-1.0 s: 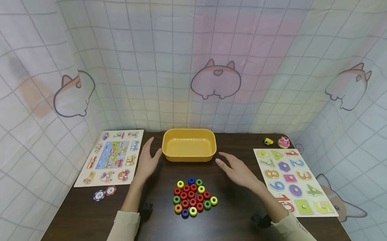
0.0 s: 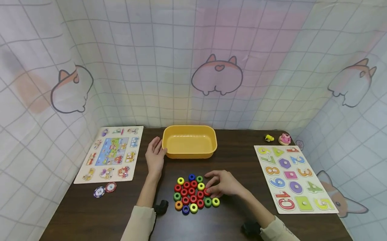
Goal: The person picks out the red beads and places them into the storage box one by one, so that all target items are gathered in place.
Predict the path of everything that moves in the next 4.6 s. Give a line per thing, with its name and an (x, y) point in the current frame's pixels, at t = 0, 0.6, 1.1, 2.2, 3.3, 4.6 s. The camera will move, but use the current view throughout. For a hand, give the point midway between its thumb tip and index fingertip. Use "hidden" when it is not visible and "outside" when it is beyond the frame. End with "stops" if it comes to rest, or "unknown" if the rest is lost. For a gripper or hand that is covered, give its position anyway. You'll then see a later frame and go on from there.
red bead: (207, 193) (208, 191) (206, 173) (180, 139) (171, 142) (171, 142)
right hand: (205, 181) (206, 180) (205, 163) (181, 133) (174, 135) (196, 181)

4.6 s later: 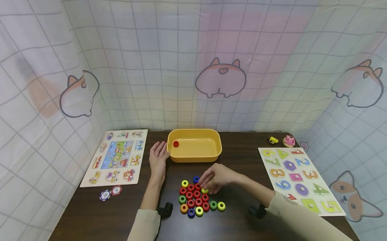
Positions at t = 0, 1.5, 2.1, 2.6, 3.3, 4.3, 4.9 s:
red bead: (205, 197) (203, 188) (196, 162) (189, 143) (181, 143) stops
right hand: (201, 183) (201, 180) (194, 155) (187, 138) (181, 139) (187, 156) (194, 187)

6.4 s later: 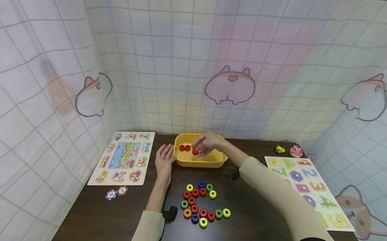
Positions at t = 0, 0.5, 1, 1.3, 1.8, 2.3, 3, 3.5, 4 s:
red bead: (203, 192) (203, 192) (203, 192) (203, 192) (203, 192) (203, 192) (200, 189) (199, 154) (202, 147)
right hand: (194, 147) (193, 143) (196, 143) (198, 144) (200, 167) (201, 185) (197, 182) (198, 149) (201, 143)

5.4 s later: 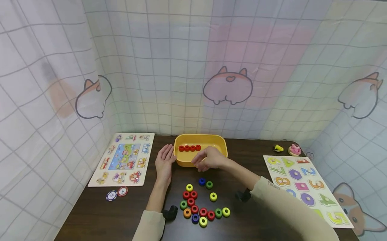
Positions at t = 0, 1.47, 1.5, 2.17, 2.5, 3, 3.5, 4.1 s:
red bead: (194, 195) (196, 193) (196, 190) (205, 148) stops
right hand: (195, 163) (193, 185) (194, 183) (203, 144) (204, 142) (204, 143) (189, 157) (182, 187)

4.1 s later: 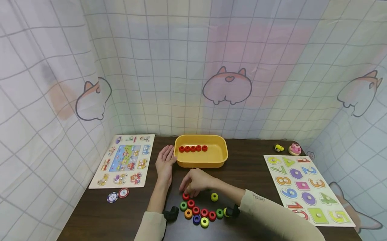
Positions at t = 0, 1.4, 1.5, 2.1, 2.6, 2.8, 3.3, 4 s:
red bead: (186, 196) (195, 154) (194, 153) (184, 155) stops
right hand: (183, 188) (194, 150) (193, 149) (183, 150) (183, 149) (184, 157) (189, 193) (190, 193)

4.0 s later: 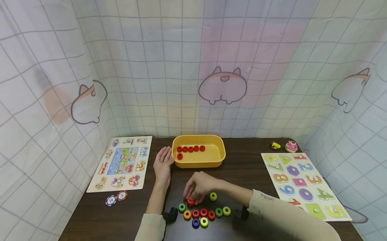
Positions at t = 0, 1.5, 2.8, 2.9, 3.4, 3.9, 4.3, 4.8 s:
red bead: (191, 202) (186, 156) stops
red bead: (195, 214) (195, 214) (195, 214) (196, 214) (195, 212) (191, 162) (193, 152) (192, 156)
right hand: (188, 194) (186, 151) (193, 203) (192, 204) (192, 202) (189, 157) (191, 148) (192, 150)

